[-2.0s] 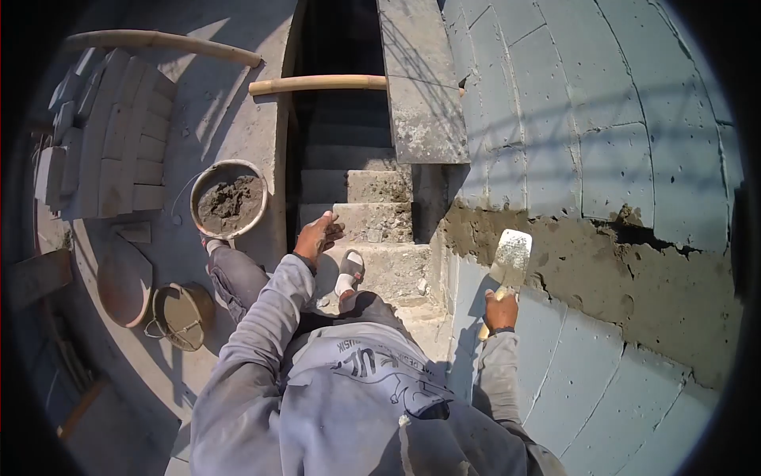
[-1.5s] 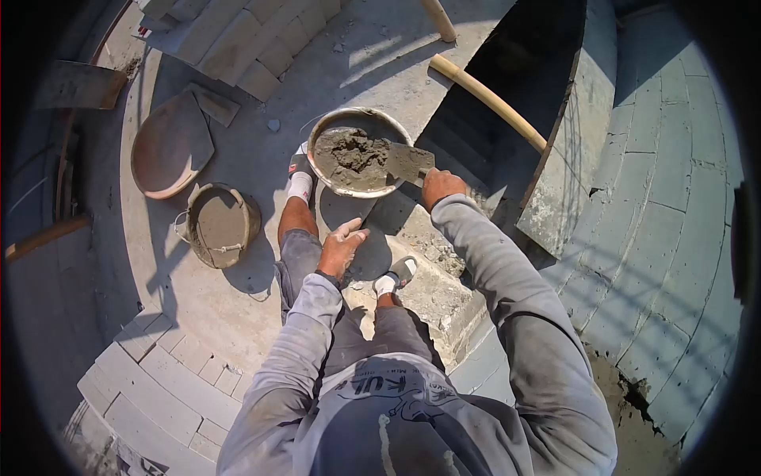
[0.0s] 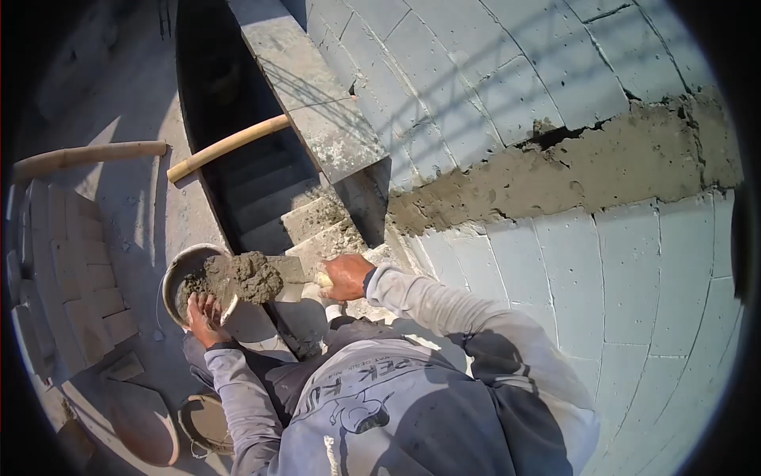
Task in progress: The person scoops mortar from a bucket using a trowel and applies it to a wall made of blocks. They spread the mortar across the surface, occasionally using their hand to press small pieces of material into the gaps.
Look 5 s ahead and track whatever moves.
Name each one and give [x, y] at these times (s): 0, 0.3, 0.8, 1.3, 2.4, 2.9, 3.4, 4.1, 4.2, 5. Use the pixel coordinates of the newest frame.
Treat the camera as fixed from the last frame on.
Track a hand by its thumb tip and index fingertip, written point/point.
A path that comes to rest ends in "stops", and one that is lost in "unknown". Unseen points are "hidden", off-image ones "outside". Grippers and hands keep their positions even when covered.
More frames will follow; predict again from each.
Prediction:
metal trowel with pale handle: [285, 276] [424, 306] [558, 184] [527, 187] [547, 173] [542, 176] [537, 161] [512, 178] [517, 179] [462, 219]
left hand: [189, 300]/[194, 293] [257, 215]/[268, 210] [342, 233]/[350, 237] [351, 227]/[358, 234] [332, 241]/[338, 248] [337, 246]/[343, 253] [346, 246]/[350, 254] [346, 241]/[350, 250] [345, 243]/[348, 252] [332, 251]/[335, 259]
right hand: [325, 292]/[330, 269] [469, 319]/[467, 298] [566, 198]/[564, 205] [552, 215]/[560, 209] [554, 190]/[552, 196] [540, 192]/[535, 195] [541, 161]/[530, 166] [502, 205]/[509, 207] [501, 198]/[502, 202] [449, 242]/[457, 244]

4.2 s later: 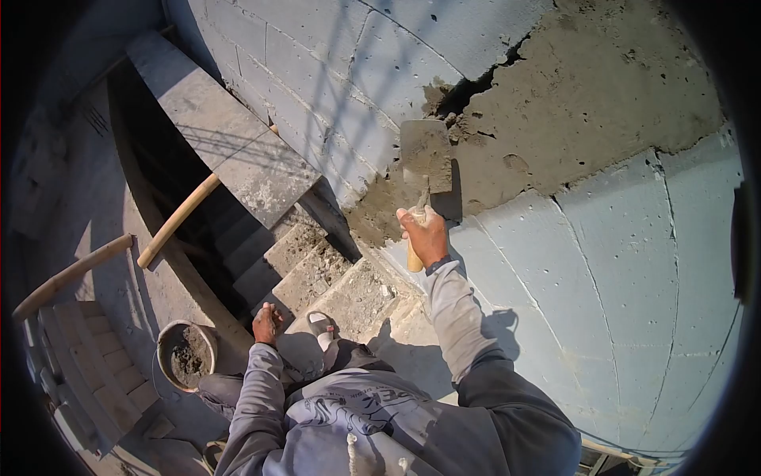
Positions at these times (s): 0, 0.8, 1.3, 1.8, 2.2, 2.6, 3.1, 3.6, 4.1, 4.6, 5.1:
metal trowel with pale handle: [424, 178] [386, 240] [199, 323] [171, 352] [183, 358] [181, 355] [347, 294] [379, 320] [469, 163] [465, 157] [455, 142]
left hand: [265, 304]/[275, 308] [257, 313]/[266, 317] [220, 377]/[217, 374] [192, 396]/[197, 393] [191, 394]/[196, 391] [178, 404]/[181, 398] [212, 343]/[219, 334] [255, 291]/[269, 290] [260, 282]/[274, 282] [343, 164]/[352, 158] [442, 130]/[442, 102]
right hand: [402, 215]/[416, 213] [373, 273]/[389, 270] [215, 324]/[211, 312] [168, 347]/[167, 341] [188, 353]/[189, 344] [196, 353]/[193, 340] [384, 311]/[389, 289] [433, 347]/[443, 321] [491, 183]/[496, 193] [495, 188]/[506, 190] [456, 177]/[459, 186]

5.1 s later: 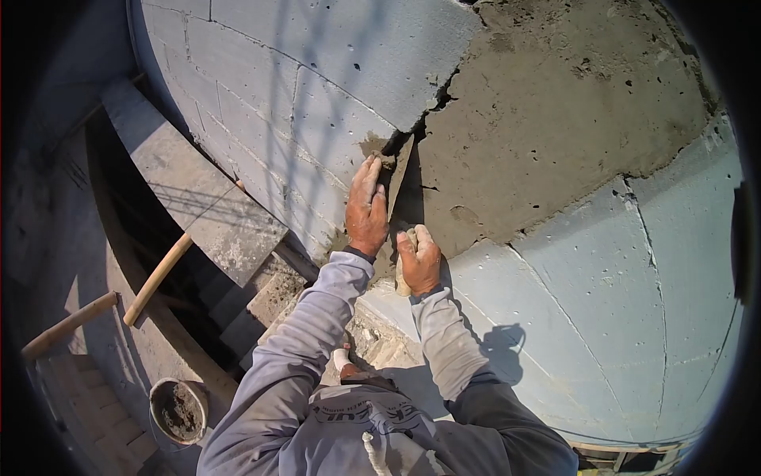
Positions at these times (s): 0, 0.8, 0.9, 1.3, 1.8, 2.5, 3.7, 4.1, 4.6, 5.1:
metal trowel with pale handle: [397, 200] [415, 281] [413, 280] [409, 226] [343, 262] [307, 298] [176, 403] [179, 412] [172, 419] [244, 389]
left hand: [379, 191]/[376, 161] [368, 178]/[372, 165] [374, 177]/[380, 163] [301, 194]/[321, 173] [227, 329]/[240, 325] [236, 351]/[240, 347] [192, 437]/[196, 437] [200, 450]/[205, 447] [218, 463]/[226, 460] [192, 404]/[203, 409]
right hand: [400, 239]/[407, 245] [439, 304]/[449, 294] [433, 296]/[442, 284] [443, 252]/[463, 241] [390, 292]/[414, 275] [334, 313]/[342, 300] [177, 398]/[176, 390] [185, 407]/[181, 398] [186, 419]/[183, 406] [277, 414]/[278, 392]

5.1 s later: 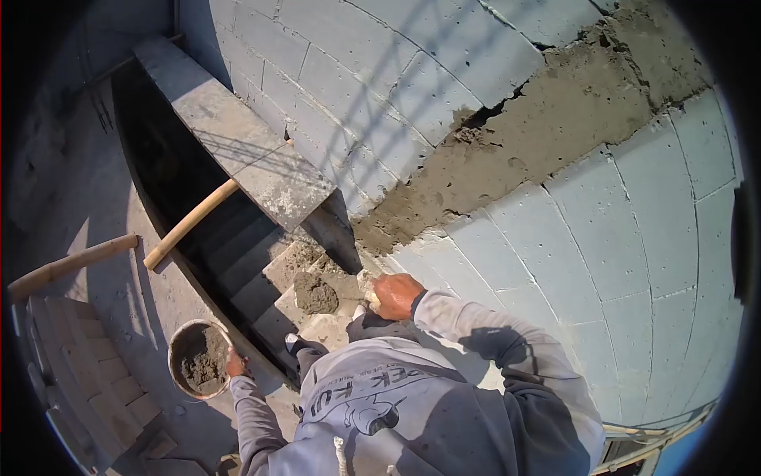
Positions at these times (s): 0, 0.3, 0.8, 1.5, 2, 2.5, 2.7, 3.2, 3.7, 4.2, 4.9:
metal trowel with pale handle: [342, 288] [416, 265] [493, 159] [443, 187] [448, 213] [272, 316] [212, 344] [211, 371] [215, 358] [242, 322] [483, 183]
left hand: [226, 346]/[237, 352] [237, 290]/[246, 298] [272, 311]/[279, 321] [292, 293]/[296, 301] [281, 303]/[285, 312] [281, 359]/[285, 360] [284, 415]/[292, 415] [303, 416]/[310, 415] [274, 425]/[280, 422] [243, 390]/[251, 390] [280, 292]/[284, 297]
right hand: [378, 308]/[378, 288] [457, 272]/[460, 264] [512, 173]/[518, 183] [473, 216]/[482, 203] [472, 216]/[468, 221] [308, 303]/[290, 293] [225, 328]/[220, 323] [218, 365]/[218, 355] [231, 352]/[223, 341] [276, 323]/[268, 301] [509, 210]/[508, 211]

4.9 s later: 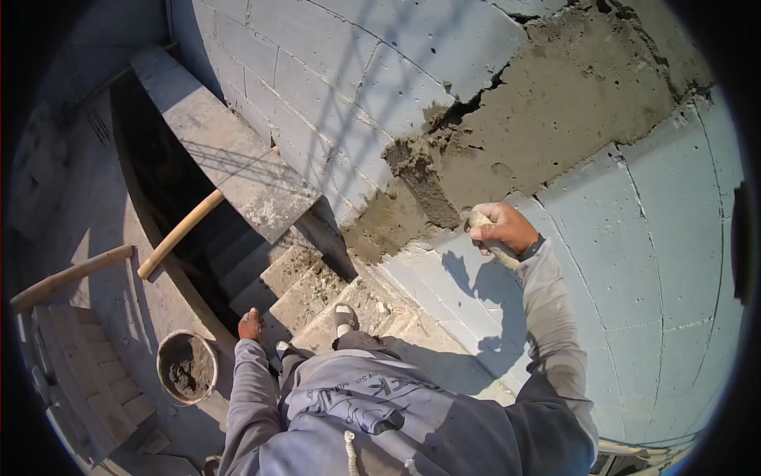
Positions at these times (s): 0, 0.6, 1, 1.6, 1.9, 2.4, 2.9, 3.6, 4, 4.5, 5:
metal trowel with pale handle: [442, 202] [467, 168] [498, 146] [458, 181] [419, 214] [438, 146] [492, 130] [396, 229] [427, 186] [431, 198] [448, 173]
left hand: [251, 308]/[257, 313] [322, 262]/[327, 269] [284, 311]/[290, 317] [256, 315]/[259, 319] [264, 320]/[267, 325] [268, 308]/[271, 314] [271, 321]/[275, 326] [260, 329]/[264, 335] [281, 316]/[285, 326] [272, 316]/[277, 322] [259, 344]/[262, 350]
right hand: [475, 237]/[477, 237] [500, 200]/[513, 194] [525, 186]/[544, 183] [466, 222]/[465, 224] [440, 243]/[447, 242] [454, 179]/[470, 174] [517, 173]/[535, 167] [427, 255]/[430, 251] [410, 220]/[419, 217] [413, 212]/[426, 220] [423, 194]/[435, 199]

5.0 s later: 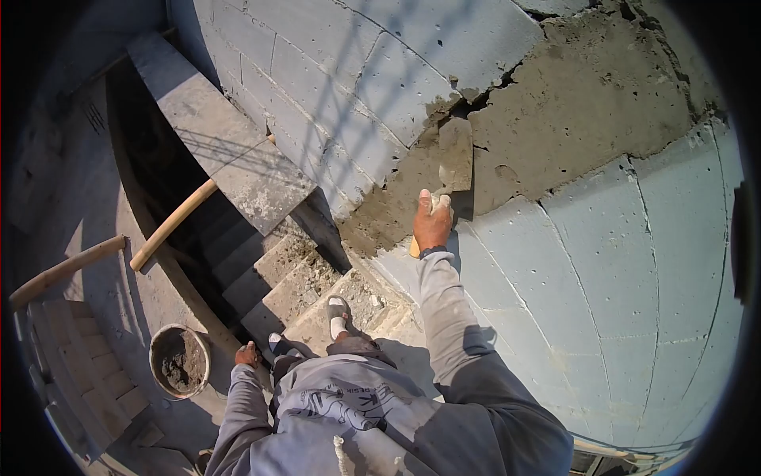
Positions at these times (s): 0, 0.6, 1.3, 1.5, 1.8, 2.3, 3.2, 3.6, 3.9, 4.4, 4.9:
metal trowel with pale handle: [449, 173] [424, 189] [334, 263] [254, 282] [188, 332] [178, 352] [182, 347] [247, 324] [293, 352] [486, 170] [458, 182]
left hand: [251, 340]/[254, 345] [246, 335]/[249, 339] [279, 337]/[286, 342] [262, 373]/[262, 373] [227, 403]/[229, 406] [195, 390]/[203, 390] [216, 410]/[222, 408] [191, 361]/[199, 363] [208, 304]/[215, 307] [249, 312]/[253, 318] [278, 306]/[282, 313]
right hand: [423, 194]/[434, 199] [406, 216]/[415, 221] [352, 294]/[356, 280] [285, 295]/[287, 279] [199, 322]/[197, 317] [180, 345]/[181, 337] [199, 343]/[195, 329] [290, 336]/[285, 311] [356, 365]/[356, 333] [503, 190]/[509, 199] [494, 217]/[512, 207]

